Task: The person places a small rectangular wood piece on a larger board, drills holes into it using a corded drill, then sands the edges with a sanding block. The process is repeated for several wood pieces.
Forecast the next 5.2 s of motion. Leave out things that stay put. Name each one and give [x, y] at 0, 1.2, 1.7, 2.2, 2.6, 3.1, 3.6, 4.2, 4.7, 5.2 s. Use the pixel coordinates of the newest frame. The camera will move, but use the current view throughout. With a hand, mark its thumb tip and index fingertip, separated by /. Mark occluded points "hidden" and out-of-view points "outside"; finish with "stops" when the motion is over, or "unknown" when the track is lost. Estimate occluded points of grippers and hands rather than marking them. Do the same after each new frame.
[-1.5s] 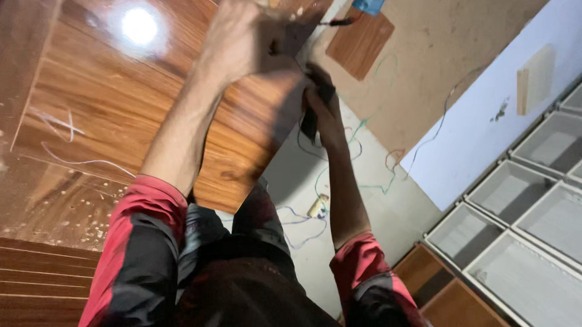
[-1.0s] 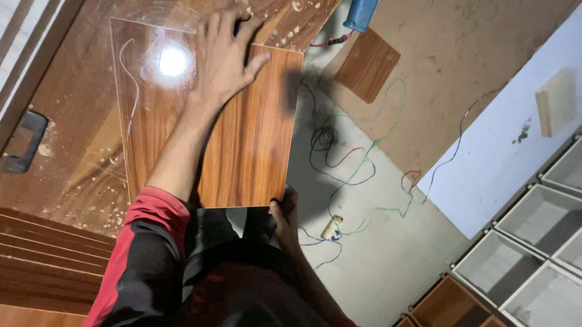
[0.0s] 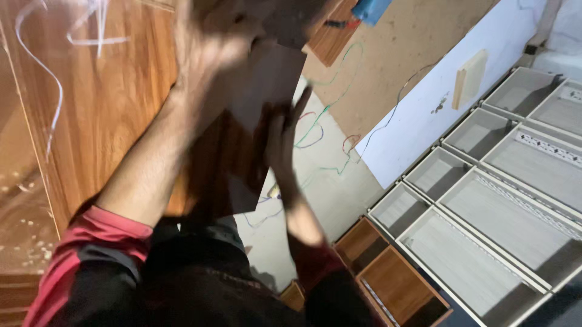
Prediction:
glossy wood-grain board: [150, 109] [175, 104] [150, 123] [181, 137] [190, 137] [193, 131] [184, 133] [179, 156] [167, 156] [147, 122]
grey sanding block: [284, 123] [288, 127] [189, 234] [276, 207] [295, 152] [303, 93] [279, 170] [255, 246] [250, 205] [222, 241]
left hand: [259, 52]/[255, 35] [272, 40]/[266, 34] [282, 125]/[278, 109] [286, 89]/[276, 73] [305, 97]/[295, 84] [297, 87]/[294, 80] [301, 85]/[290, 77] [283, 103]/[270, 94] [67, 114]/[7, 88] [273, 100]/[265, 84]
right hand: [278, 121]/[308, 96] [287, 124]/[320, 98] [188, 233]/[187, 210] [280, 201]/[285, 181] [298, 148]/[313, 125] [302, 117]/[315, 94] [285, 149]/[294, 129] [252, 246]/[264, 222] [261, 207]/[259, 184] [221, 247]/[227, 216]

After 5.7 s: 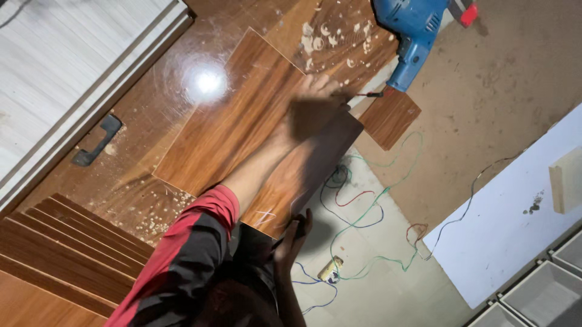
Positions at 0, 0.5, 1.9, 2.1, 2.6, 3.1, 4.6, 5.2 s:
glossy wood-grain board: [255, 134] [245, 127] [262, 144] [256, 134] [232, 165] [203, 123] [224, 133] [224, 133]
grey sanding block: [295, 229] [324, 183] [302, 245] [324, 229] [339, 77] [312, 9] stops
plane blade with red end: hidden hidden hidden hidden [419, 17] [419, 17] [319, 225] [280, 267]
left hand: [340, 106]/[334, 102] [347, 108]/[334, 95] [341, 107]/[330, 108] [346, 118]/[333, 115] [281, 92]/[279, 86] [52, 119]/[24, 104] [305, 183]/[301, 176] [284, 233]/[285, 230]
right hand: [294, 220]/[306, 208] [321, 173]/[341, 160] [298, 243]/[314, 225] [329, 219]/[340, 200] [309, 87]/[352, 44] [249, 174]/[272, 152] [313, 223]/[314, 213] [266, 255]/[290, 234]

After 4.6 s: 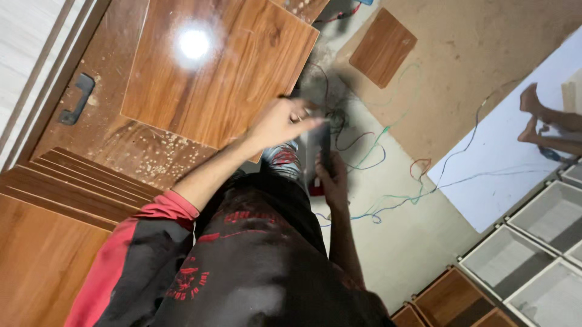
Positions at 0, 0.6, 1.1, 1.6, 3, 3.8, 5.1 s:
glossy wood-grain board: [218, 64] [218, 64] [232, 83] [245, 100] [239, 84] [239, 73] [245, 102]
plane blade with red end: [321, 154] [284, 195] [288, 209] [330, 131] [315, 30] outside [254, 38]
left hand: [307, 116]/[304, 113] [290, 173]/[291, 171] unknown
right hand: [319, 164]/[320, 155] [274, 196]/[297, 176] [273, 189]/[293, 173] [317, 103]/[337, 91] [303, 38]/[313, 6] outside [248, 52]/[234, 18]

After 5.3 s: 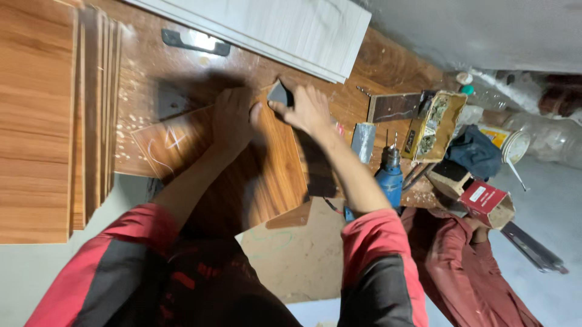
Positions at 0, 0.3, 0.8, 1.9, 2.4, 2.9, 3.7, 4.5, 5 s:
glossy wood-grain board: [227, 159] [228, 158] [226, 129] [238, 176] [228, 162] [232, 134] [228, 145] [248, 128] [248, 128]
plane blade with red end: [289, 107] [307, 158] [260, 248] [301, 129] [349, 186] [351, 155] [344, 175] [347, 161] [346, 165]
small dark rectangular wood piece: [396, 107] [396, 107] [396, 107] [396, 107] [396, 107] [396, 107] [396, 107] [396, 107] [384, 94]
left hand: [259, 106]/[253, 93] [260, 106]/[257, 93] [316, 166]/[322, 160] [245, 128]/[243, 120] [169, 220]/[158, 213] [178, 187]/[172, 174] [187, 213]/[166, 200] [191, 192]/[169, 174] [193, 213]/[177, 204]
right hand: [276, 110]/[285, 81] [292, 157]/[302, 128] [243, 248]/[256, 224] [287, 122]/[301, 96] [347, 171]/[362, 158] [348, 145]/[364, 125] [291, 197]/[299, 186] [340, 170]/[356, 161] [371, 102]/[370, 69]

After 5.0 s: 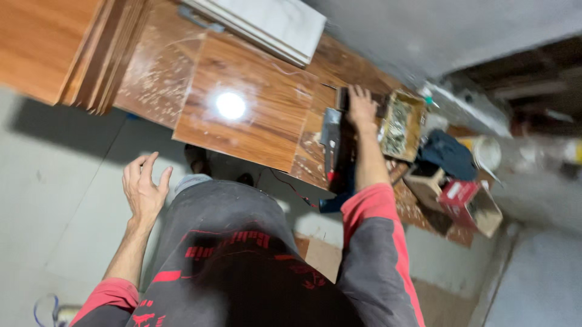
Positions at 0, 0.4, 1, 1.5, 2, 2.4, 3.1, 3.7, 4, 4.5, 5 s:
small dark rectangular wood piece: [362, 103] [344, 106] [257, 161] [263, 156] [258, 159] [259, 159] [259, 160] [261, 160] [260, 163] [251, 166] [253, 164]
blue corded drill: [340, 198] [340, 198] [340, 198] [340, 198] [340, 198] [340, 198] [340, 198] [354, 187] [353, 189] [356, 226] [314, 205]
left hand: [170, 173]/[157, 157] [167, 185]/[156, 172] [233, 157]/[234, 139] [226, 174]/[233, 146] [227, 166]/[226, 153] [242, 174]/[249, 164] [246, 174]/[253, 166] [248, 172]/[255, 168] [247, 173]/[254, 170] [242, 178]/[249, 174] [249, 179]/[256, 172]
right hand: [352, 114]/[351, 86] [339, 126]/[374, 93] [279, 179]/[294, 160] [273, 184]/[293, 171] [277, 178]/[285, 169] [277, 177]/[286, 169] [279, 177]/[285, 170] [335, 202]/[363, 219] [335, 205]/[340, 206] [351, 271]/[348, 242] [331, 249]/[327, 226]

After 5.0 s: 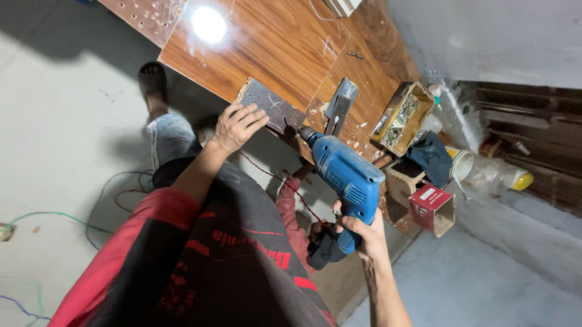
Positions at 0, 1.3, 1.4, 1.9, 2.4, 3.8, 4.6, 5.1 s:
small dark rectangular wood piece: [272, 107] [272, 112] [275, 112] [274, 116] [279, 113] [265, 8] stops
blue corded drill: [347, 174] [333, 145] [339, 146] [315, 128] [305, 127] [366, 128] [355, 113] [354, 132]
left hand: [256, 123]/[266, 117] [260, 128]/[270, 124] [261, 129]/[271, 124] [265, 137]/[275, 130] [269, 137]/[277, 130] [353, 140]/[361, 113] [377, 128]/[372, 126] [372, 131]/[368, 130]
right hand: [345, 220]/[343, 196] [371, 192]/[359, 176] [370, 197]/[366, 182] [347, 180]/[347, 169] [344, 173]/[338, 159] [345, 188]/[344, 177] [359, 186]/[358, 181] [355, 190]/[356, 183]

